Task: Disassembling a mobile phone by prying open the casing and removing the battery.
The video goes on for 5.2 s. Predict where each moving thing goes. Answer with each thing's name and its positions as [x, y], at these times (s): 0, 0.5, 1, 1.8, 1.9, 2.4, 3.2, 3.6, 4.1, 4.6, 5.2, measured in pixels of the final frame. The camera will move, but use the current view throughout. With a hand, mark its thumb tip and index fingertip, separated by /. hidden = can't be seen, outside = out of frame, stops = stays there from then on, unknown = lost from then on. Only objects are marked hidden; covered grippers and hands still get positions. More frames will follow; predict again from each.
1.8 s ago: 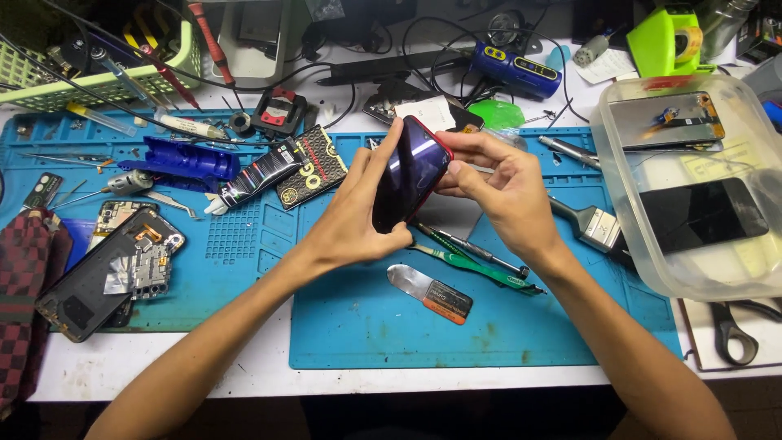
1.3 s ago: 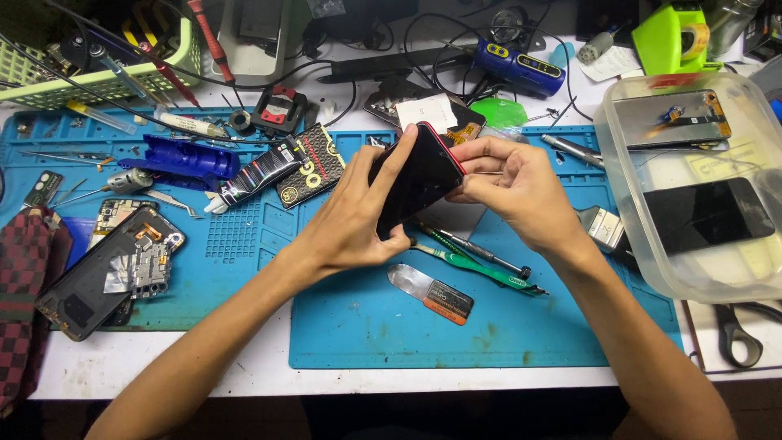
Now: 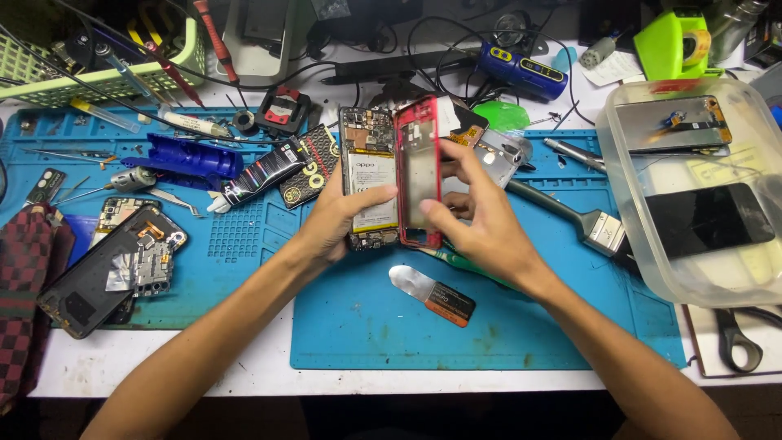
black-screen smartphone body: [369, 178] [366, 177] [373, 193] [383, 204] [384, 205] [385, 205] [385, 201] [369, 188] [362, 182] [372, 188] [373, 186]
red phone back cover: [418, 175] [496, 164] [541, 170] stops
silver phone battery with yellow edge: [371, 192] [367, 189] [371, 208] [380, 220] [381, 221] [383, 223] [382, 222] [406, 210] [473, 192] [425, 247] [429, 244]
left hand: [401, 194]/[384, 158] [360, 143]/[397, 152] [343, 140]/[412, 180] [368, 164]/[430, 193] [367, 160]/[431, 193] [367, 166]/[424, 211] [364, 159]/[422, 199] [353, 152]/[404, 153] [321, 132]/[390, 148] [344, 141]/[405, 154] [345, 159]/[405, 156]
right hand: [423, 200]/[430, 135] [526, 153]/[512, 112] [454, 165]/[451, 134] [422, 193]/[422, 185] [429, 189]/[425, 185] [429, 190]/[424, 191] [430, 192]/[423, 195] [435, 192]/[448, 173] [487, 152]/[488, 124] [420, 213]/[386, 176] [417, 207]/[393, 166]

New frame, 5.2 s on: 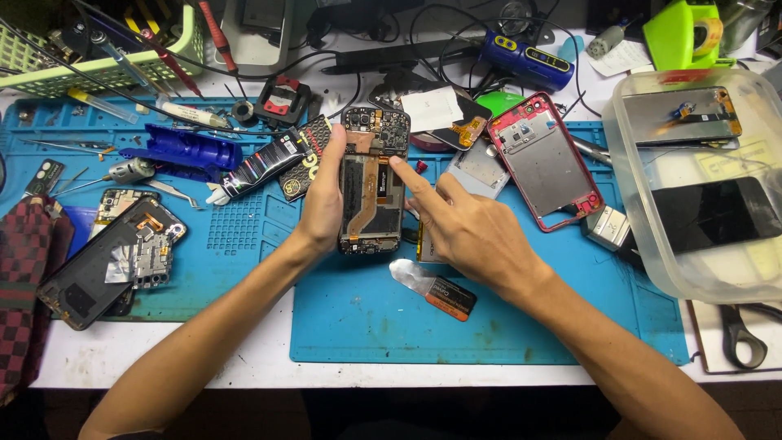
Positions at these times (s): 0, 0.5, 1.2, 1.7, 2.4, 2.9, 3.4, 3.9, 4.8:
black-screen smartphone body: [373, 180] [373, 183] [392, 206] [390, 203] [392, 203] [347, 153] [360, 161] [358, 167] [347, 165]
silver phone battery with yellow edge: [430, 238] [429, 246] [437, 255] [440, 256] [441, 252] [443, 292] [409, 298] [421, 293] [409, 314]
left hand: [345, 151]/[406, 149] [345, 149]/[405, 152] [368, 170]/[380, 155] [370, 162]/[383, 147] [367, 157]/[380, 145] [316, 126]/[366, 114] [396, 158]/[348, 88] [399, 162]/[334, 108] [375, 165]/[321, 103]
right hand: [418, 200]/[394, 158] [412, 206]/[386, 166] [415, 199]/[409, 196] [421, 193]/[420, 196] [426, 187]/[427, 190] [394, 227]/[402, 249] [380, 275]/[382, 267] [442, 189]/[456, 191] [419, 343]/[396, 263]

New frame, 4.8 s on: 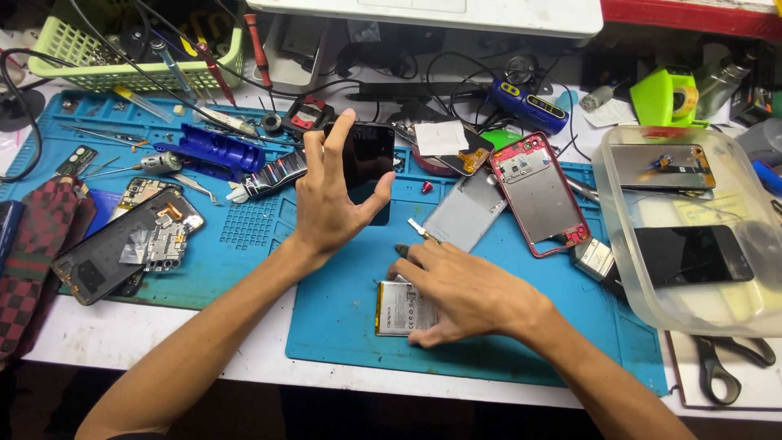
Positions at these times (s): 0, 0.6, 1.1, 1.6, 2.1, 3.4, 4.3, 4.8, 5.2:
black-screen smartphone body: [364, 171] [364, 172] [367, 173] [365, 175] [365, 181] [392, 205] [399, 211] stops
silver phone battery with yellow edge: [407, 309] [481, 209] [522, 222] stops
flat metal pry tool with black and orange handle: [433, 293] [433, 293] [430, 300] [404, 325] [399, 288] [473, 181] [488, 223] [487, 225] [473, 236]
left hand: [388, 174]/[349, 114] [380, 169]/[347, 113] [374, 163]/[353, 112] [376, 166]/[359, 118] [361, 159]/[358, 130] [377, 178]/[380, 159] [389, 190]/[417, 170] [387, 190]/[418, 169] [396, 193]/[422, 174]
right hand: [411, 345]/[396, 269] [487, 194]/[489, 190] [430, 292]/[442, 283] [436, 331]/[423, 309] [397, 289]/[374, 263] [440, 166]/[447, 157] [444, 196]/[454, 187] [443, 198]/[452, 190] [438, 197]/[445, 193]

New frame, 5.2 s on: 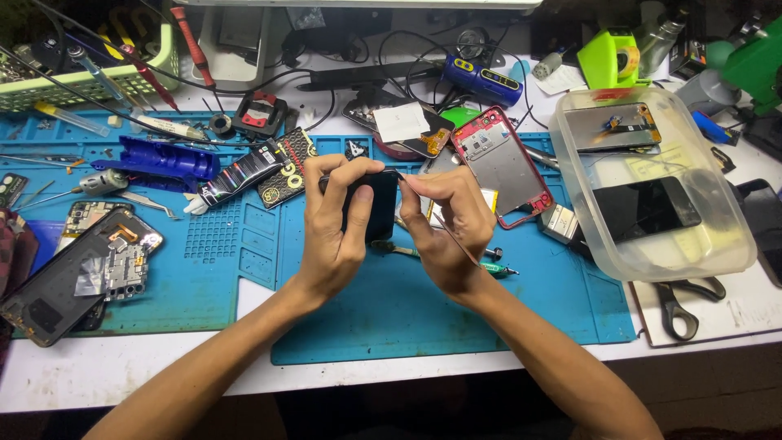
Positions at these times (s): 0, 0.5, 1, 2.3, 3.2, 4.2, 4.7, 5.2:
black-screen smartphone body: [368, 205] [371, 203] [366, 198] [350, 204] [351, 205] [337, 198] stops
flat metal pry tool with black and orange handle: [441, 222] [444, 213] [432, 213] [421, 211] [425, 216] [411, 206] [406, 212] [399, 229]
left hand: [360, 187]/[384, 165] [358, 184]/[380, 161] [347, 173]/[367, 151] [335, 181]/[353, 163] [332, 186]/[354, 165] [317, 175]/[341, 158] [311, 173]/[335, 157] [295, 161]/[320, 149]
right hand: [403, 186]/[409, 181] [402, 184]/[408, 180] [391, 195]/[394, 191] [392, 192]/[390, 194] [386, 189]/[392, 185] [371, 178]/[372, 177] [371, 197]/[370, 192] [353, 213]/[352, 207]

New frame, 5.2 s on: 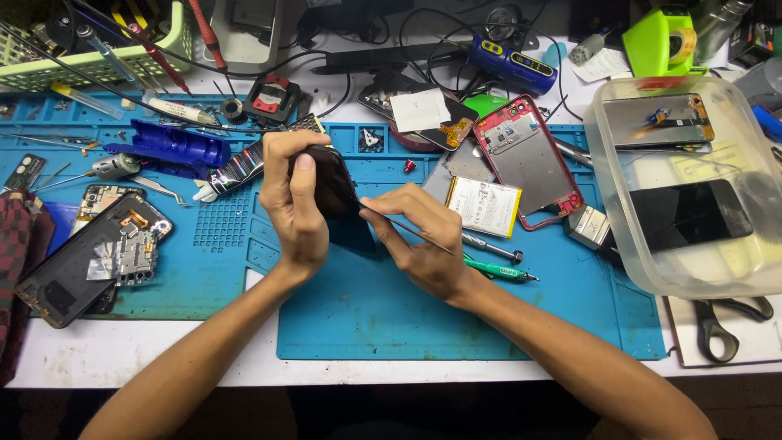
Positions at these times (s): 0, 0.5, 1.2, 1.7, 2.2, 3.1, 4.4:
black-screen smartphone body: [340, 198] [334, 198] [335, 198] [338, 191] [357, 205] [353, 209] [347, 202]
flat metal pry tool with black and orange handle: [411, 230] [410, 230] [414, 219] [421, 198] [444, 211] [429, 219] [421, 232]
left hand: [299, 155]/[328, 141] [294, 154]/[326, 146] [299, 151]/[330, 137] [312, 149]/[336, 132] [341, 171]/[360, 153] [337, 181]/[354, 165] [328, 177]/[350, 163]
right hand: [363, 211]/[360, 205] [361, 214]/[357, 210] [366, 206]/[360, 202] [373, 192]/[372, 189] [394, 183]/[400, 179] [381, 183]/[388, 182] [377, 181]/[381, 178]

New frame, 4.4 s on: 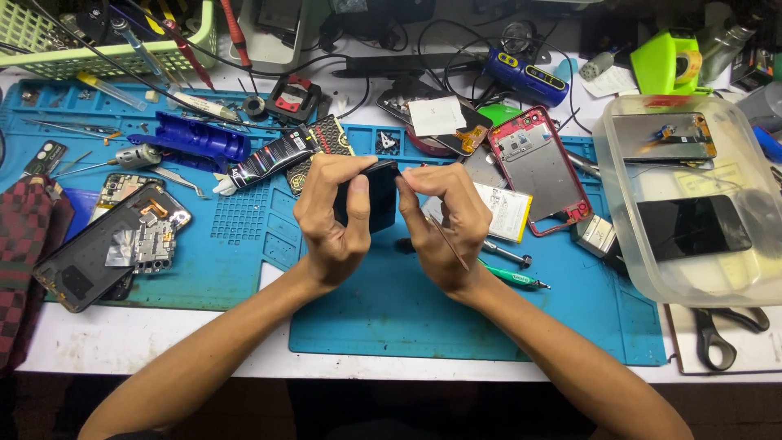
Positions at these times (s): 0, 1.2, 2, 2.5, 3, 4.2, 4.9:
flat metal pry tool with black and orange handle: [440, 230] [449, 219] [440, 221] [436, 226] [428, 228] [423, 228] [432, 217]
left hand: [356, 173]/[377, 161] [343, 164]/[366, 150] [355, 172]/[376, 159] [356, 175]/[376, 160] [347, 167]/[370, 155] [339, 160]/[359, 148] [326, 152]/[351, 143]
right hand: [400, 180]/[405, 177] [413, 184]/[419, 180] [404, 187]/[412, 182] [402, 186]/[408, 183] [398, 193]/[404, 193] [395, 194]/[397, 195] [392, 191]/[390, 186]

